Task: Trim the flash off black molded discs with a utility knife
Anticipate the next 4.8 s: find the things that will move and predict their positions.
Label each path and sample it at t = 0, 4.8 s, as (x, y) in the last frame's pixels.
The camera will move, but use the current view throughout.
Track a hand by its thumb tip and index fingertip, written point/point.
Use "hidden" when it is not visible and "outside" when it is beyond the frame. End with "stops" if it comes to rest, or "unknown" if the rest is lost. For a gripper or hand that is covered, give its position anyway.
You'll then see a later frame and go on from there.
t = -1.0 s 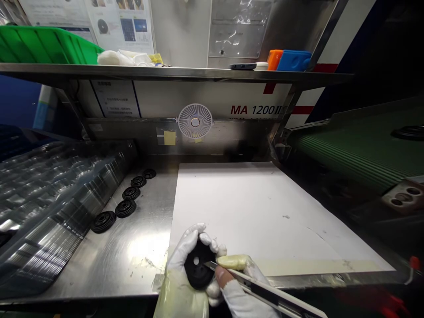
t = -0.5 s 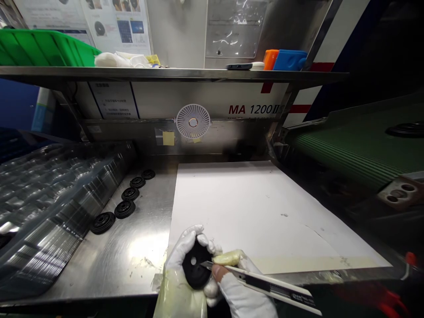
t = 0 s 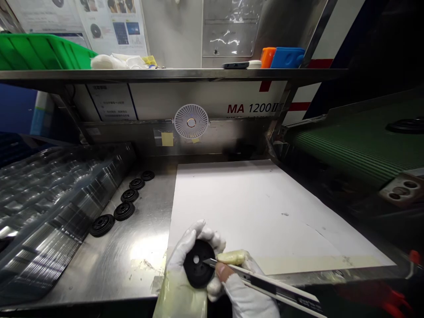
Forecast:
utility knife: (262, 283) (232, 153)
black molded disc: (199, 263) (136, 197)
left hand: (195, 229)/(199, 224) (129, 206)/(145, 202)
right hand: (218, 255)/(222, 262) (231, 154)/(232, 154)

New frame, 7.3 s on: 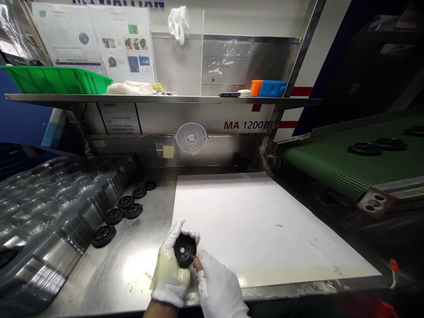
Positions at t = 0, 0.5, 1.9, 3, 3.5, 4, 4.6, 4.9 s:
utility knife: (195, 259) (196, 260) (200, 253) (192, 263) (194, 261) (196, 263) (197, 262) (197, 286)
left hand: (185, 224)/(183, 225) (183, 227)/(184, 223) (188, 229)/(191, 228) (180, 232)/(184, 223) (182, 233)/(185, 222) (183, 233)/(186, 221) (182, 235)/(189, 225) (183, 231)/(188, 225)
right hand: (200, 262)/(196, 270) (201, 264)/(196, 269) (209, 259)/(200, 258) (201, 269)/(196, 276) (203, 268)/(195, 270) (203, 268)/(197, 274) (206, 268)/(199, 275) (203, 286)/(206, 299)

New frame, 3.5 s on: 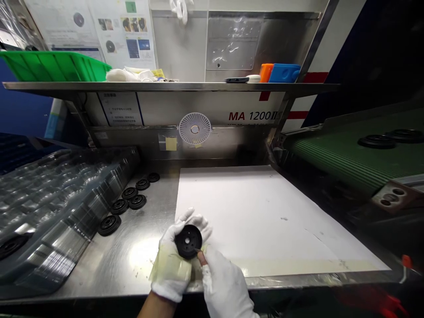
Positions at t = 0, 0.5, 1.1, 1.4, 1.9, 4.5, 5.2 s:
utility knife: (198, 251) (199, 252) (201, 251) (201, 274) (272, 257) hidden (223, 216)
black molded disc: (188, 241) (189, 242) (188, 246) (189, 246) (205, 258) (140, 192) (145, 197)
black molded disc: (376, 141) (376, 141) (376, 141) (376, 141) (376, 141) hidden (189, 231)
left hand: (186, 224)/(189, 213) (187, 223)/(190, 212) (186, 226)/(193, 216) (187, 222)/(191, 216) (201, 226)/(206, 220) (166, 195)/(166, 186) (190, 212)/(193, 208)
right hand: (206, 258)/(199, 259) (207, 258)/(201, 263) (209, 258)/(203, 264) (207, 275)/(209, 286) (259, 255)/(259, 259) unknown

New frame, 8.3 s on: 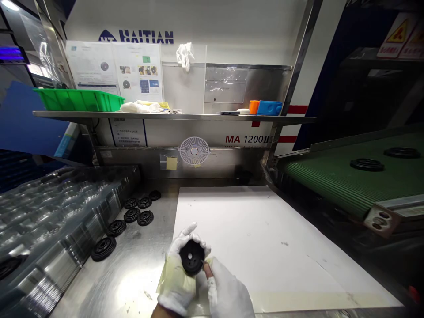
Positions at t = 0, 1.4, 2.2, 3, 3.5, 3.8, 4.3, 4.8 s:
utility knife: (205, 263) (199, 274) (234, 268) (263, 245) (349, 158) (353, 154) (233, 222) (213, 258)
black molded disc: (192, 257) (194, 258) (186, 254) (182, 255) (153, 227) (145, 218) (140, 223) (140, 223)
black molded disc: (366, 164) (366, 164) (366, 164) (366, 164) (323, 190) (293, 207) (237, 239) (181, 259)
left hand: (190, 234)/(192, 224) (192, 235)/(191, 227) (181, 232)/(185, 227) (178, 232)/(185, 226) unknown
right hand: (212, 269)/(206, 273) (206, 280)/(201, 285) (225, 272)/(222, 264) (274, 248)/(269, 253) (341, 158)/(349, 157) (344, 157)/(354, 159) (234, 227)/(232, 231) (216, 260)/(208, 259)

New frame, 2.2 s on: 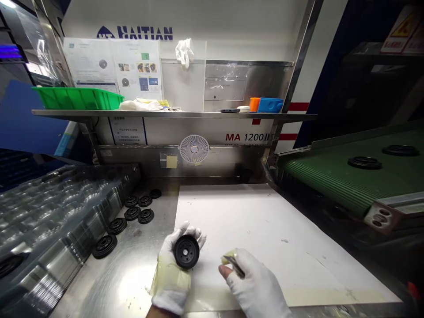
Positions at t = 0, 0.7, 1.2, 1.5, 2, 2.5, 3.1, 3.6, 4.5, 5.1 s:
utility knife: (235, 265) (263, 243) (350, 155) (354, 151) (233, 219) (214, 256) (204, 266) (204, 259) (201, 267) (197, 271)
black molded disc: (186, 252) (182, 252) (154, 225) (145, 217) (141, 221) stops
black molded disc: (364, 163) (364, 163) (321, 188) (292, 205) (237, 237) (182, 256) (190, 259) (189, 260) (191, 259) (193, 257)
right hand: (225, 269)/(222, 261) (274, 245)/(269, 250) (342, 155)/(350, 154) (345, 155)/(355, 156) (235, 224)/(232, 229) (216, 257)/(209, 256) (207, 269)/(206, 281) (209, 266)/(207, 273) (206, 272)/(203, 277) (205, 276)/(199, 279)

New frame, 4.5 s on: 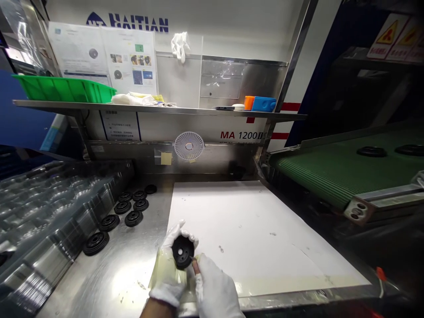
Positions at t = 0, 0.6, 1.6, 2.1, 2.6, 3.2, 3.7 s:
utility knife: (193, 260) (190, 264) (195, 261) (196, 259) (194, 263) (196, 261) (235, 245)
left hand: (184, 227)/(183, 222) (184, 227)/(182, 222) (184, 229)/(186, 223) (184, 232)/(188, 222) (182, 235)/(189, 225) (181, 233)/(187, 223) (175, 227)/(180, 222)
right hand: (199, 264)/(196, 269) (198, 268)/(192, 272) (202, 269)/(195, 269) (203, 269)/(195, 266) (202, 272)/(194, 271) (202, 271)/(194, 272) (236, 269)/(235, 243)

